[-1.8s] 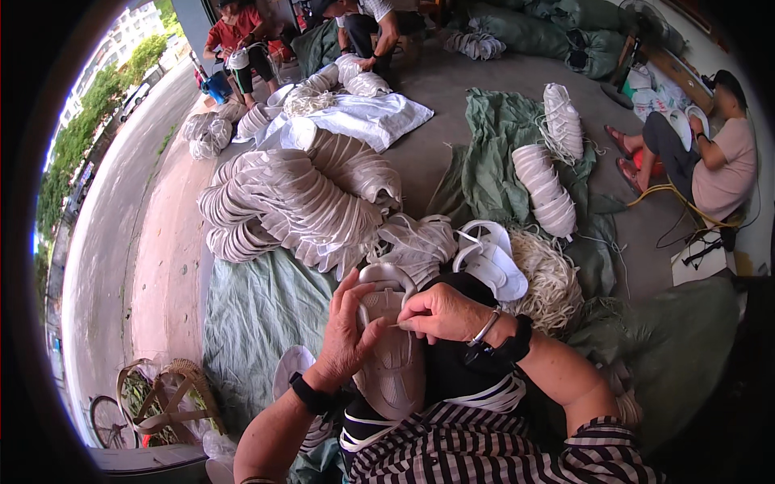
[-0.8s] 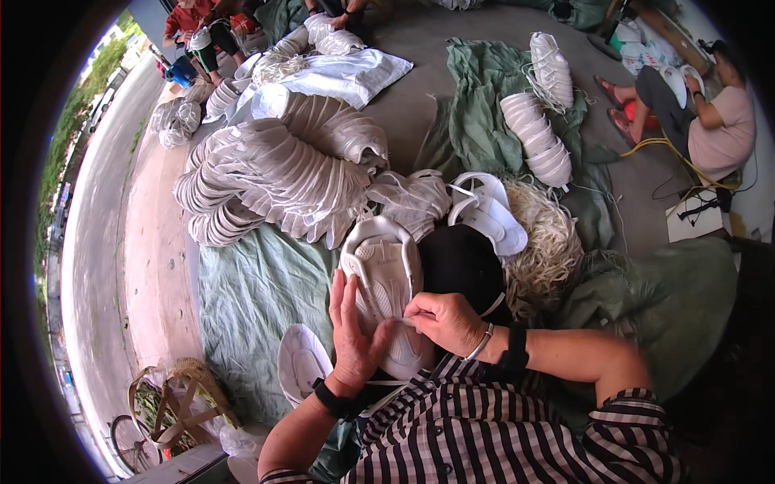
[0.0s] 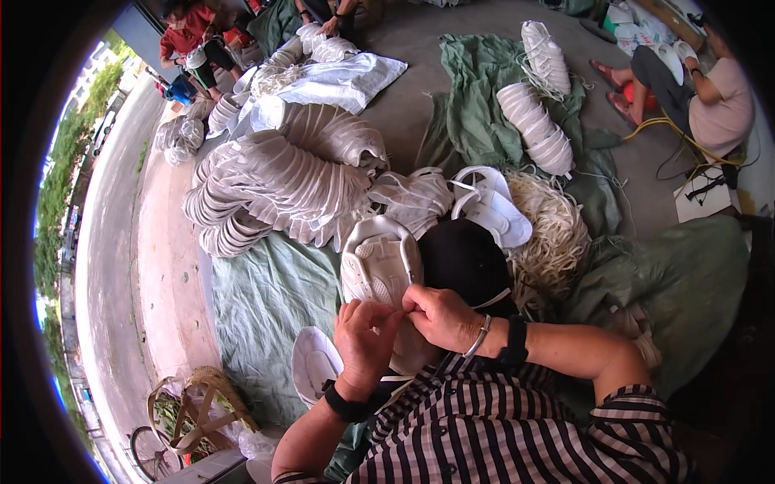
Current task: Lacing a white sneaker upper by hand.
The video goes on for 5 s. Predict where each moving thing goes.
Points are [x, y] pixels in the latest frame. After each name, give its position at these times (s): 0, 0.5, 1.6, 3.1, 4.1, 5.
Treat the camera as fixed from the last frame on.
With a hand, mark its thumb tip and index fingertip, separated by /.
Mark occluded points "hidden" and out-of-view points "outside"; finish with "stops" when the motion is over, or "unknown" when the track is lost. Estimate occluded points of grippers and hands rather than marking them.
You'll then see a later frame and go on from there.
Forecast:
flat white shoelace: [402, 310] [408, 314] [389, 320] [423, 315] [422, 323] [411, 262]
left hand: [396, 316]/[387, 315] [154, 364]/[159, 370] [147, 380]/[149, 385] [410, 295]/[405, 298] [413, 302]/[407, 301] [415, 320]/[422, 309]
right hand: [410, 313]/[409, 308] [639, 246]/[624, 259] [445, 328]/[464, 336] [434, 301]/[440, 301] [431, 308]/[434, 308] [429, 299]/[426, 296]

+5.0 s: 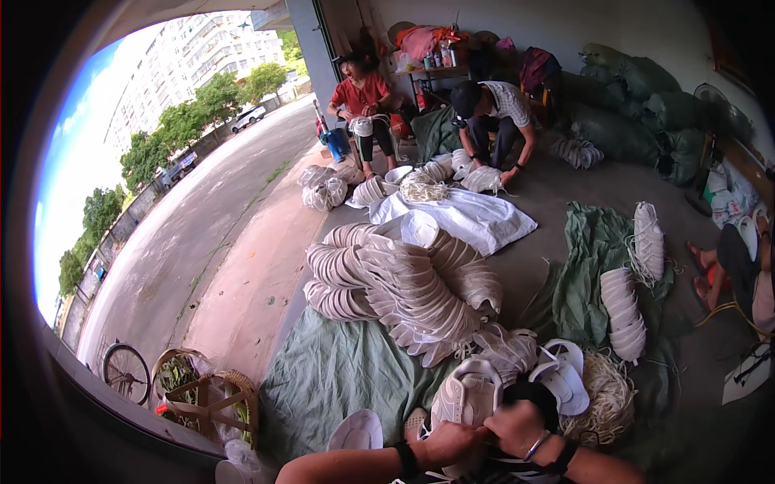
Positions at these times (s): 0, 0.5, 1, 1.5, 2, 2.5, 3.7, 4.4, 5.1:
flat white shoelace: [494, 399] [496, 452] [493, 438] [491, 435] [487, 435] [464, 438] [534, 430] [529, 424] [509, 463]
left hand: [475, 442]/[483, 436] [488, 430]/[483, 428] [467, 352]/[461, 355] [439, 403]/[448, 397] [445, 437]/[447, 433] [449, 443]/[446, 445] [451, 435]/[449, 433] [446, 431]/[453, 410] [454, 433]/[447, 426]
right hand: [494, 430]/[493, 427] [491, 434]/[501, 426] [502, 437]/[499, 428] [633, 348]/[623, 348] [496, 426]/[488, 427] [468, 424]/[461, 430] [458, 429]/[456, 440] [448, 431]/[444, 426] [456, 425]/[457, 421]

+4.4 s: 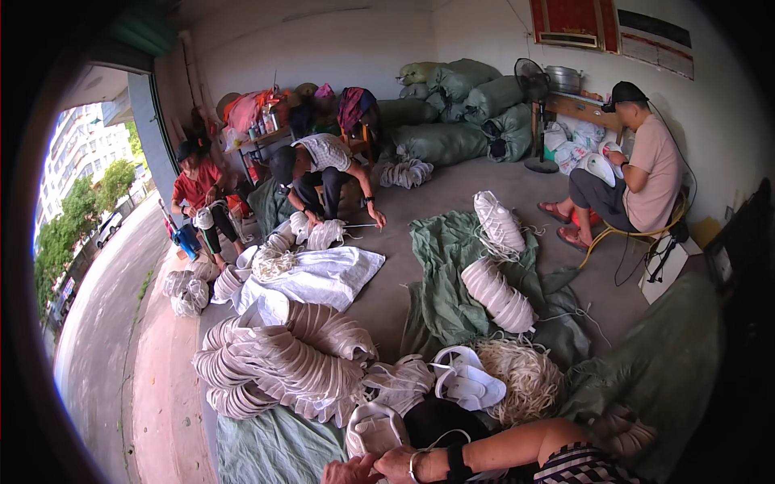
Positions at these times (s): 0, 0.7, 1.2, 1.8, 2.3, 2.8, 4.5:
flat white shoelace: [451, 434] [454, 474] [404, 453] [399, 445] [417, 440] [439, 433] [387, 444]
left hand: [380, 474]/[374, 455] [386, 473]/[375, 470] [367, 438]/[377, 440] [412, 475]/[373, 437] [394, 468]/[378, 439] [421, 438]/[428, 450] unknown
right hand: [384, 474]/[379, 471] [385, 466]/[384, 463] [369, 399]/[368, 408] [389, 371]/[381, 382] unknown

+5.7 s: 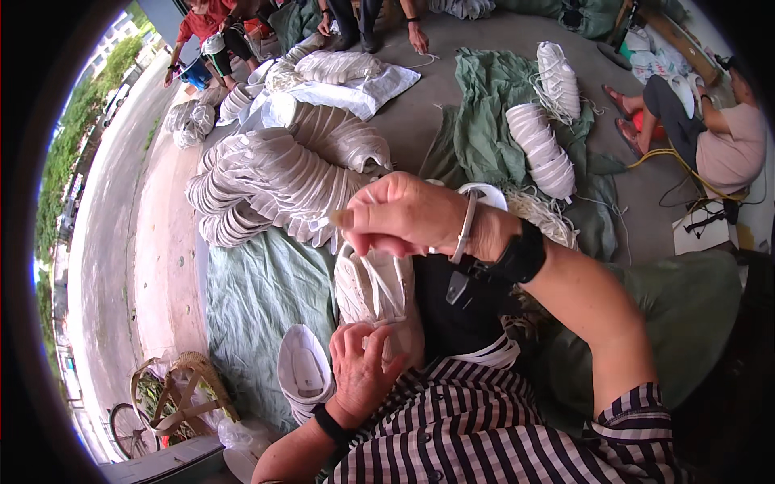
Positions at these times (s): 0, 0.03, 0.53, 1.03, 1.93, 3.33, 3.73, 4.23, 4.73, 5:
white sneaker upper: [378, 302] [379, 302] [377, 300] [377, 300] [377, 300] [382, 298] [387, 300] [378, 283] [403, 297] [406, 290]
flat white shoelace: [383, 284] [386, 287] [420, 314] [417, 285] [382, 317] [387, 319] [401, 320] [378, 337] [408, 310] [414, 311]
left hand: [397, 357]/[388, 326] [398, 356]/[390, 326] [352, 320]/[355, 313] [262, 273]/[274, 274] [297, 291]/[307, 300] [358, 320]/[364, 326] [369, 319]/[361, 318] [361, 317]/[366, 298] [391, 283]/[394, 279] [419, 290]/[409, 281]
right hand: [338, 220]/[365, 253] [332, 230]/[363, 263] [418, 343]/[456, 312] [523, 224]/[522, 235] [435, 264]/[429, 258] [419, 312]/[422, 310] [469, 481]/[452, 465] [408, 368]/[396, 346] [426, 312]/[412, 298] [438, 306]/[428, 296]

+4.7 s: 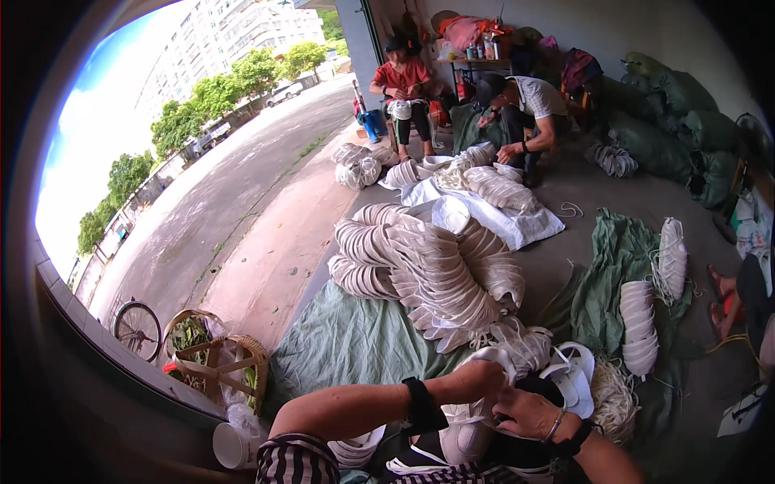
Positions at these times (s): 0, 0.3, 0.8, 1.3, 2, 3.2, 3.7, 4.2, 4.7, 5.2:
flat white shoelace: [487, 420] [489, 423] [494, 427] [477, 419] [473, 409] [491, 418] [499, 412] [483, 411] stops
left hand: [484, 395]/[487, 394] [502, 409]/[497, 399] [489, 417]/[485, 413] [490, 378]/[485, 383] [219, 301]/[226, 299] [473, 421]/[477, 413] [473, 415]/[480, 412] [447, 416]/[445, 405] [450, 397]/[448, 396] [450, 377]/[454, 371]
right hand: [500, 426]/[495, 412] [510, 425]/[507, 415] [507, 425]/[506, 416] [508, 428]/[505, 418] [729, 386]/[727, 385] [508, 418]/[509, 418] [524, 388]/[518, 405] [564, 376]/[558, 386] [497, 432]/[494, 434] [501, 429]/[498, 421]

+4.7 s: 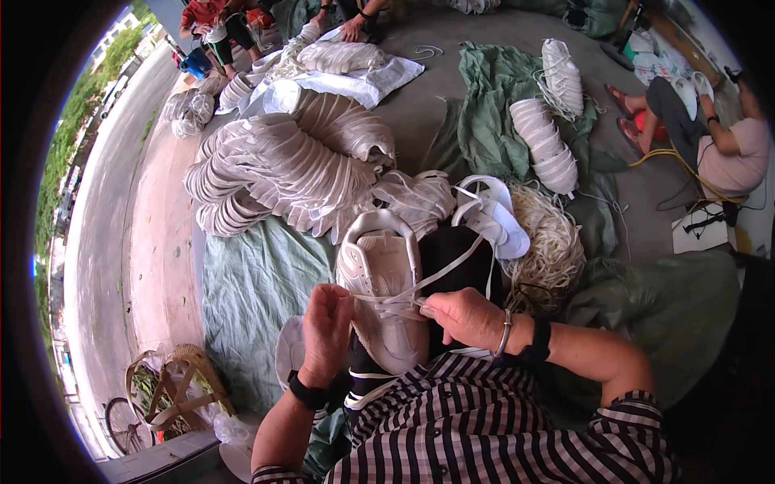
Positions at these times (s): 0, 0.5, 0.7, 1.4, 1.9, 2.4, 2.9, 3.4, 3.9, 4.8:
white sneaker upper: [384, 290] [384, 290] [384, 290] [384, 290] [384, 290] [384, 290] [382, 291] [383, 289] [381, 304] [385, 314]
flat white shoelace: [397, 301] [392, 303] [391, 302] [391, 306] [392, 304] [387, 305] [393, 305] [396, 304] [381, 316] [375, 300]
left hand: [350, 298]/[347, 297] [336, 275]/[336, 266] [328, 274]/[325, 265] [267, 307]/[270, 299] [246, 308]/[248, 300] [335, 305]/[341, 292] [361, 308]/[366, 317] [363, 300]/[360, 302] [377, 298]/[384, 283] [371, 245]/[378, 238]
right hand: [425, 315]/[424, 317] [428, 309]/[420, 300] [426, 304]/[423, 311] [466, 301]/[469, 307] [470, 252]/[462, 247] [423, 288]/[430, 286] [422, 286]/[426, 285] [418, 292]/[421, 288] [413, 291]/[413, 289] [373, 286]/[371, 291]

